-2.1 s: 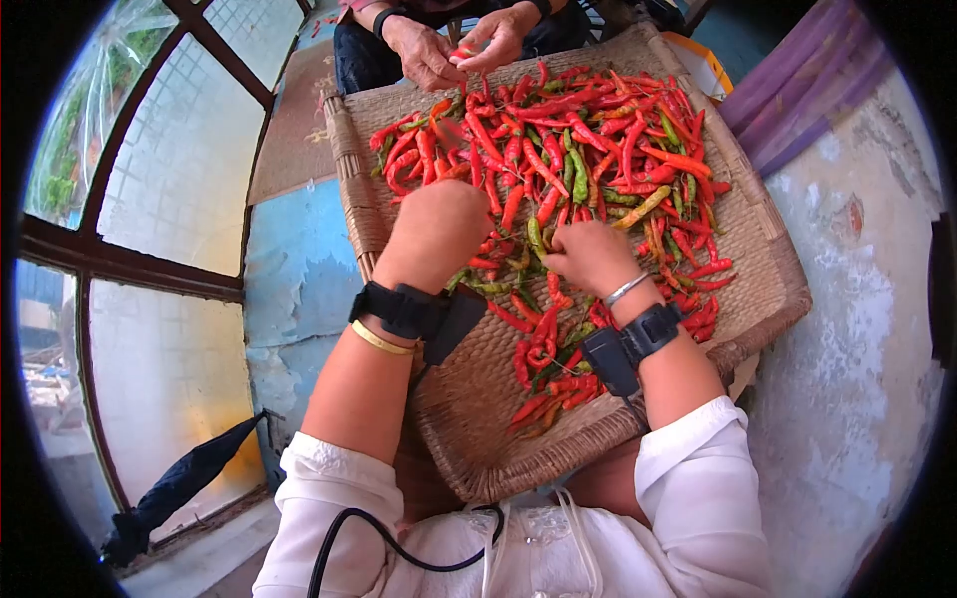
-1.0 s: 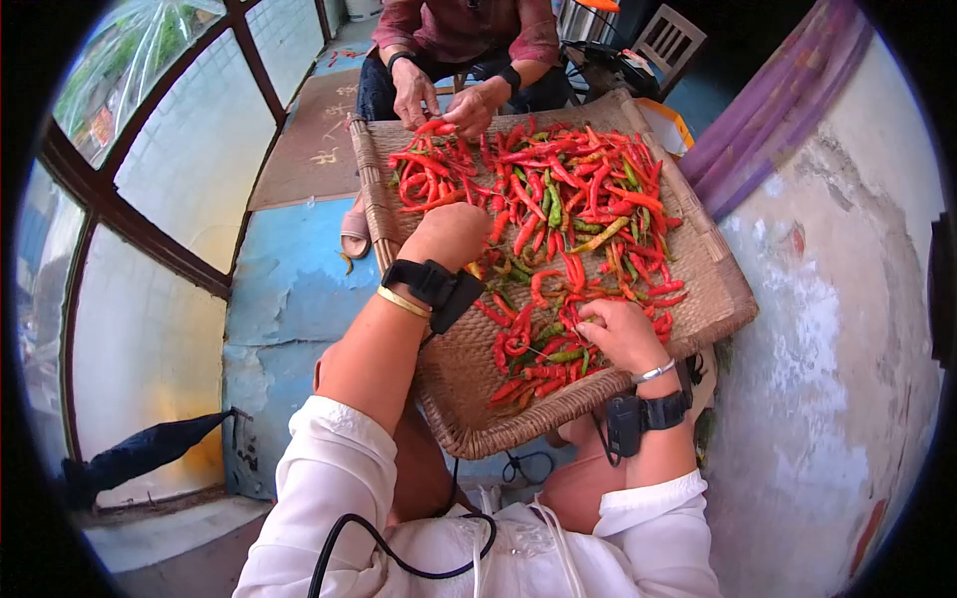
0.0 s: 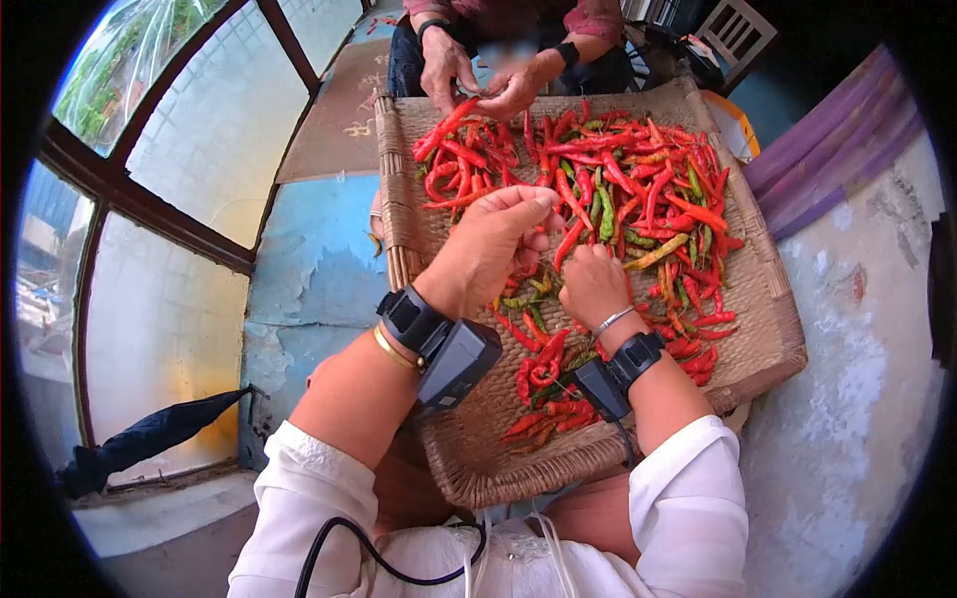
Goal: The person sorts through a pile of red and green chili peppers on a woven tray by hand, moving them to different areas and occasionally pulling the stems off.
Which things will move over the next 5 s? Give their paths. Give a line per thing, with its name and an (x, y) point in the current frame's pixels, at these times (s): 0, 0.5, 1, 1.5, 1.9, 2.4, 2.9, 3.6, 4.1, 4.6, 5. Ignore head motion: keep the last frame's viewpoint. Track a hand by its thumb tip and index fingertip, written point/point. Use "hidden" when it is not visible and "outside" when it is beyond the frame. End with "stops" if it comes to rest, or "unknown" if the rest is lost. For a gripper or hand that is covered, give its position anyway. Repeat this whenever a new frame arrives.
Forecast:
yellow-green chili pepper: (658, 253) (658, 253) (658, 253) (658, 253) (658, 253) (658, 253) (658, 253) (638, 210) (561, 220) (507, 230) (508, 225)
light green chili pepper: (606, 214) (606, 214) (606, 214) (606, 214) (602, 209) (596, 227) (519, 190) (499, 217) hidden hidden hidden
green chili pepper: hidden hidden (592, 249) (498, 218) (502, 226) (508, 236) hidden hidden hidden hidden hidden
left hand: (544, 197)/(554, 201) (585, 264)/(582, 244) (594, 282)/(586, 292) (502, 243)/(485, 217) (579, 260)/(574, 245) (611, 260)/(596, 228) (538, 225)/(525, 205) (577, 264)/(573, 242) (567, 218)/(560, 229) (517, 207)/(502, 197) (579, 235)/(572, 235)
right hand: (569, 285)/(574, 280) (592, 272)/(588, 282) (604, 245)/(595, 254) (597, 262)/(603, 225) (595, 249)/(597, 237) (617, 297)/(614, 278) (598, 256)/(589, 235) (628, 246)/(644, 254) (653, 241)/(657, 244) (670, 251)/(688, 233) (647, 271)/(656, 256)

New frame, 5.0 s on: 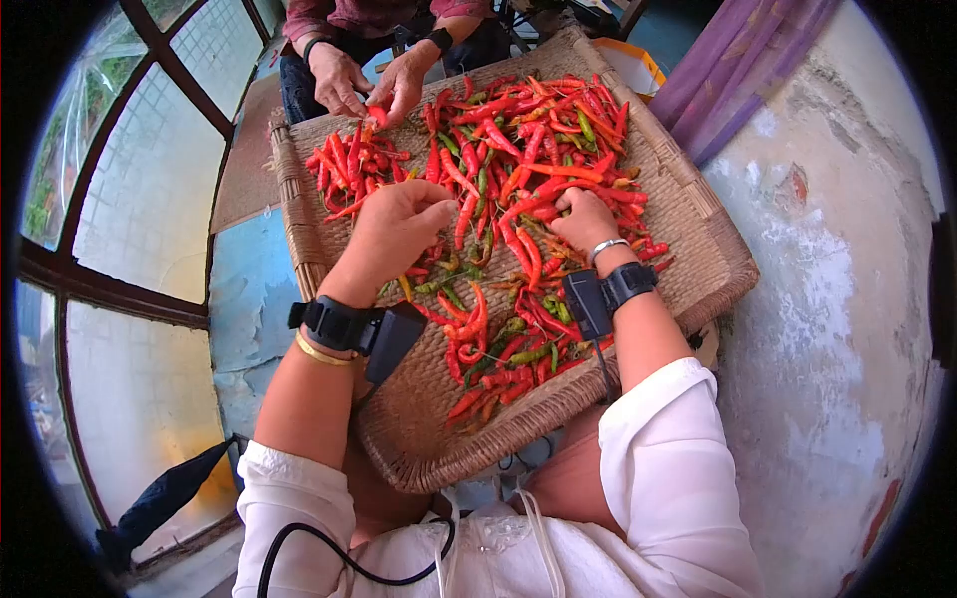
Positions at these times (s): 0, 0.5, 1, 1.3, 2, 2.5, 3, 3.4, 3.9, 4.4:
small red chili pepper: hidden (506, 269) (521, 288) (535, 280) hidden hidden hidden hidden hidden hidden
plump red chili pepper: hidden hidden hidden hidden hidden (533, 272) (576, 233) (536, 233) hidden hidden
left hand: (450, 205)/(448, 207) (479, 283)/(481, 287) (535, 291)/(534, 275) (521, 291)/(518, 297) (514, 289)/(520, 259) (519, 268)/(524, 259) (524, 298)/(527, 288) (520, 264)/(518, 254) (481, 276)/(496, 253) (519, 255)/(521, 249)
right hand: (556, 224)/(563, 207) (534, 314)/(521, 308) (563, 297)/(549, 287) (605, 264)/(593, 269) (554, 245)/(545, 249) (543, 273)/(546, 263) (576, 236)/(580, 234) (558, 239)/(557, 238) (568, 239)/(568, 247) (542, 252)/(547, 248)

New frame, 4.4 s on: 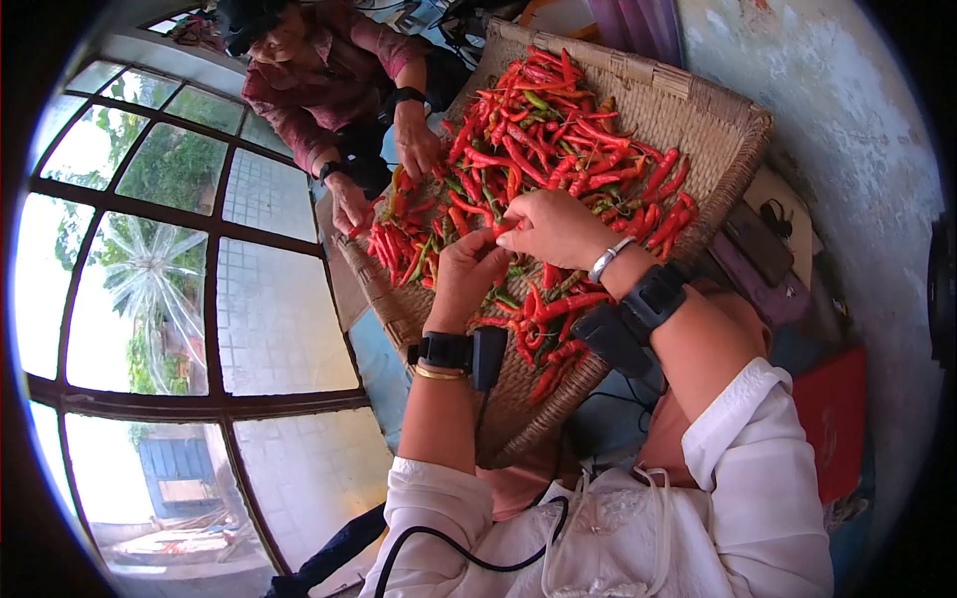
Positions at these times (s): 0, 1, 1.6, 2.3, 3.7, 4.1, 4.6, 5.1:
red chili pepper: (501, 232) (516, 261) hidden hidden hidden hidden hidden hidden
large red chili pepper: hidden hidden hidden hidden (548, 233) (463, 221) (456, 224) (456, 224)
curved orange-red chili pepper: hidden hidden hidden hidden hidden hidden (524, 229) (467, 214)
left hand: (507, 247)/(509, 241) (507, 238)/(510, 244) (466, 231)/(453, 224) (529, 252)/(528, 246) (484, 249)/(488, 244) (443, 235)/(454, 247) (482, 260)/(481, 242) (469, 253)/(467, 249)
right hand: (502, 239)/(516, 231) (524, 198)/(531, 204) (519, 206)/(526, 210) (528, 212)/(532, 213) (509, 225)/(515, 229) (526, 249)/(530, 243) (521, 268)/(525, 261) (507, 219)/(510, 214)

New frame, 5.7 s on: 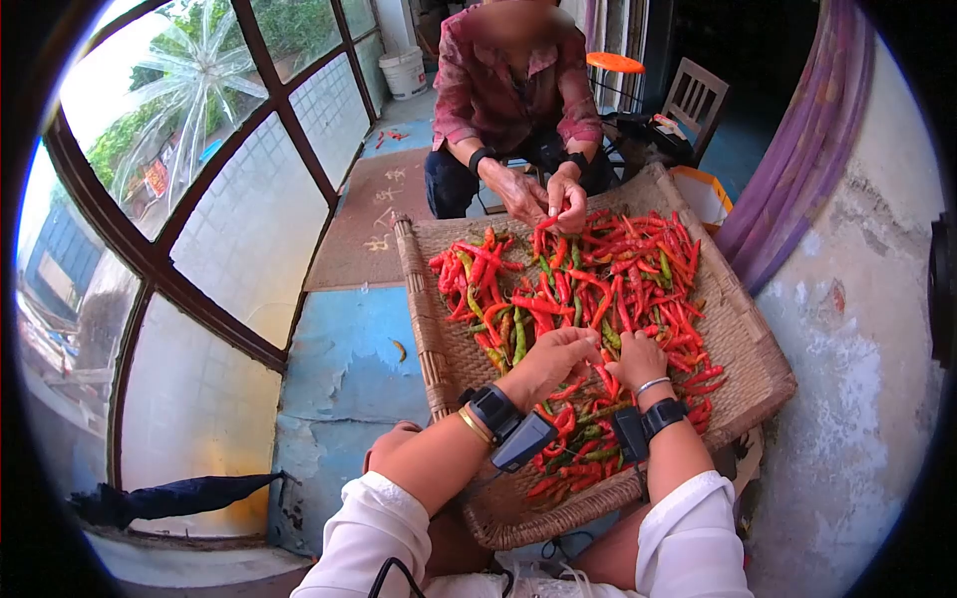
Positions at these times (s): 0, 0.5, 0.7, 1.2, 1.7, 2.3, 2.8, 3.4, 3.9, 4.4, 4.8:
wrinkled green chili pepper: (610, 335) (608, 336) (603, 355) (591, 355) (612, 328) (505, 304) stops
orange-red chili pepper: hidden hidden hidden hidden hidden hidden hidden hidden (586, 357) (565, 320) (524, 275)
left hand: (594, 335)/(599, 340) (599, 353)/(603, 355) (599, 365)/(597, 357) (598, 358)/(597, 345) (598, 349)/(592, 345) (548, 308)/(550, 299) (581, 332)/(586, 332) (596, 352)/(593, 361) (571, 320)/(571, 318) (575, 323)/(580, 341) (555, 303)/(567, 315)
right hand: (613, 359)/(629, 344) (608, 359)/(623, 353) (603, 368)/(613, 361) (604, 357)/(601, 360) (641, 318)/(630, 315) (605, 373)/(616, 354) (611, 366)/(615, 362) (605, 318)/(598, 327) (589, 374)/(604, 367) (596, 342)/(590, 351) (623, 363)/(634, 359)

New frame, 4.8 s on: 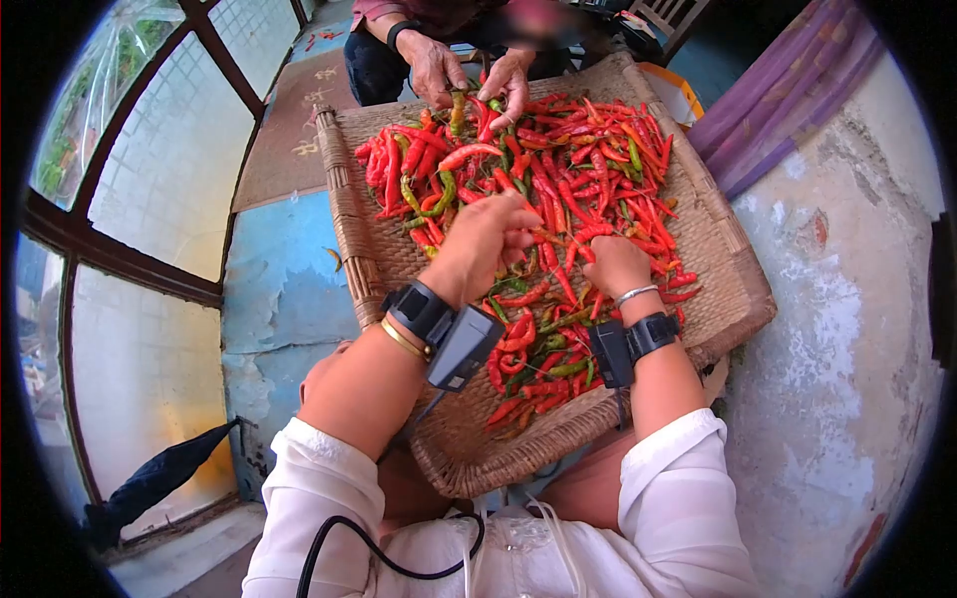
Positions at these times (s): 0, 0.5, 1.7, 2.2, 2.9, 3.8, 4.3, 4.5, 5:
red chili pepper: (586, 250) (535, 208) hidden hidden hidden hidden hidden hidden hidden
red chili pepper: hidden hidden (561, 233) (447, 192) hidden hidden hidden hidden hidden
red chili pepper: hidden hidden hidden hidden hidden hidden (576, 237) (562, 219) (571, 232)
left hand: (509, 188)/(525, 203) (553, 240)/(553, 258) (574, 263)/(566, 272) (531, 212)/(543, 221) (567, 249)/(569, 247) (487, 193)/(503, 204) (552, 230)/(555, 231) (560, 248)/(554, 229) (573, 261)/(572, 275)
right hand: (588, 263)/(601, 259) (595, 209)/(594, 226) (615, 203)/(599, 213) (594, 259)/(594, 234) (611, 244)/(614, 233) (594, 251)/(581, 233) (602, 230)/(607, 226) (590, 229)/(598, 223) (574, 216)/(571, 230)

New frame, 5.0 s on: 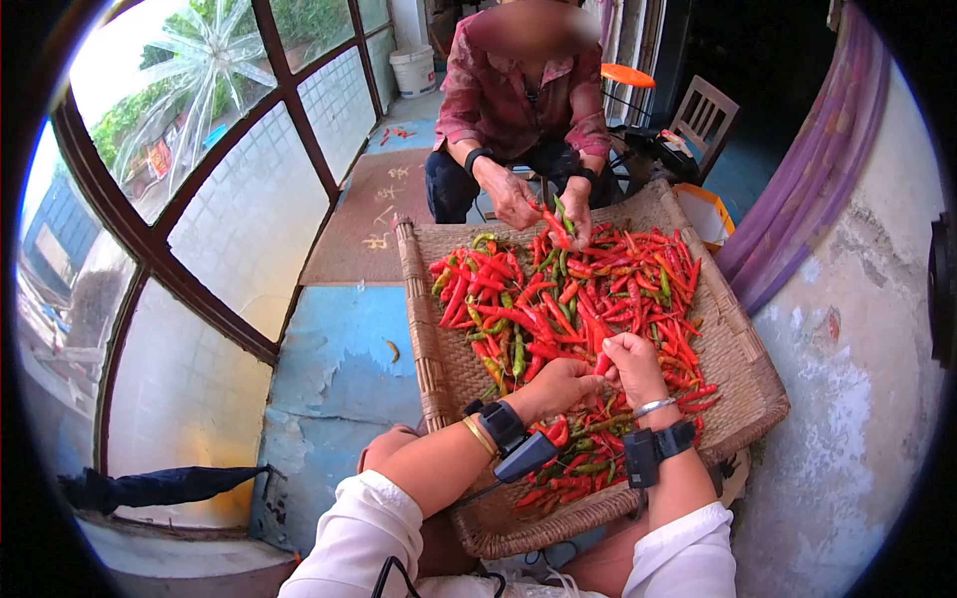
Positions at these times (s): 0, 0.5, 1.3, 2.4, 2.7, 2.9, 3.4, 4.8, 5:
red chili pepper: hidden hidden hidden hidden (633, 293) (633, 293) (595, 329) hidden hidden
thin orange chili pepper: hidden hidden hidden hidden hidden hidden hidden (664, 355) (636, 379)
left hand: (602, 377)/(601, 388) (550, 329)/(559, 339) (549, 325)/(552, 322) (548, 316)/(533, 290) (560, 324)/(565, 315) (564, 326)/(569, 319) (584, 356)/(589, 342) (573, 376)/(570, 360) (600, 396)/(603, 375)
right hand: (606, 340)/(603, 352) (608, 338)/(600, 349) (613, 346)/(618, 330) (560, 361)/(554, 365) (635, 310)/(648, 304) (632, 315)/(644, 313) (598, 348)/(598, 355) (664, 364)/(669, 354) (634, 391)/(635, 386)

